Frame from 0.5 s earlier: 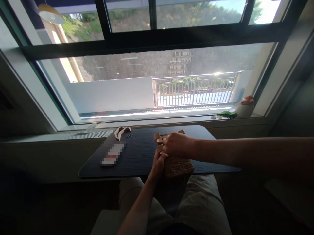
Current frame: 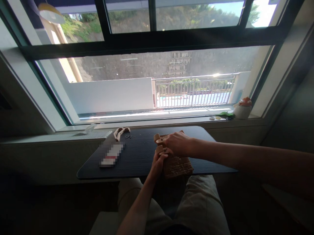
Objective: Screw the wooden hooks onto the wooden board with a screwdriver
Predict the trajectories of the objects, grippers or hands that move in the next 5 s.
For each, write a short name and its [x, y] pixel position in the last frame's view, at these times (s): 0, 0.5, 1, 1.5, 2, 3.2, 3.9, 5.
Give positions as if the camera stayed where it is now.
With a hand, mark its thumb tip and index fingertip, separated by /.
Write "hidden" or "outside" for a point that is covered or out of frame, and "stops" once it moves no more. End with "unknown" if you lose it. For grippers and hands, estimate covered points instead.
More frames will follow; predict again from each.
right hand: [169, 148]/[168, 146] [169, 147]/[172, 148] [168, 150]/[170, 153] [169, 148]/[168, 148] [168, 146]/[168, 144] [167, 147]/[168, 147] unknown

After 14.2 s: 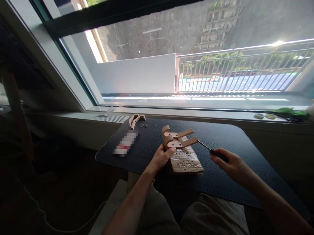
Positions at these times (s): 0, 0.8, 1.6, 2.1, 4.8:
black-handled screwdriver: [215, 153] [195, 142] [194, 146] [193, 149] hidden
left hand: [175, 150]/[173, 146] [164, 149]/[164, 142] [164, 149]/[164, 142] [163, 147]/[164, 140] [133, 120]/[131, 120]
right hand: [210, 156]/[209, 158] [189, 144]/[190, 140] [190, 146]/[190, 142] [189, 151]/[187, 147] unknown

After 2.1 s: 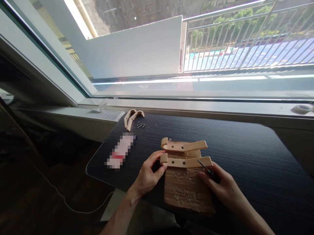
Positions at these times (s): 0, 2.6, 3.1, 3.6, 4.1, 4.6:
black-handled screwdriver: [207, 170] hidden hidden [229, 171] [215, 196] [224, 195]
curved wooden hook: [127, 117] [126, 117] [114, 111] [148, 164] [159, 174] [184, 179]
left hand: [164, 166]/[167, 155] [128, 118]/[126, 118] [113, 110]/[116, 110] [151, 166]/[155, 158] [163, 169]/[161, 167] [174, 175]/[171, 166]

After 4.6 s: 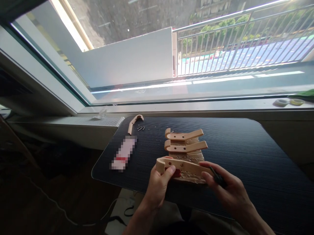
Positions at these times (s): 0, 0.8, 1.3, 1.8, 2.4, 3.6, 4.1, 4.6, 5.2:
black-handled screwdriver: [217, 177] [225, 165] [228, 156] [221, 165] [219, 170] [222, 170] [218, 171] [219, 169] [219, 172]
curved wooden hook: [183, 168] [188, 161] [191, 155] [190, 162] [188, 169] [191, 168] [187, 169] [188, 166] [188, 169]
left hand: [174, 166]/[171, 159] [165, 165]/[165, 154] [168, 156]/[167, 145] [171, 165]/[172, 156] [167, 170]/[166, 158] [166, 173]/[167, 163] [164, 174]/[166, 164] [164, 168]/[167, 159] [164, 169]/[167, 160]
right hand: [204, 174]/[200, 166] [210, 166]/[208, 158] [212, 158]/[211, 148] [210, 165]/[209, 160] [208, 170]/[207, 164] stops

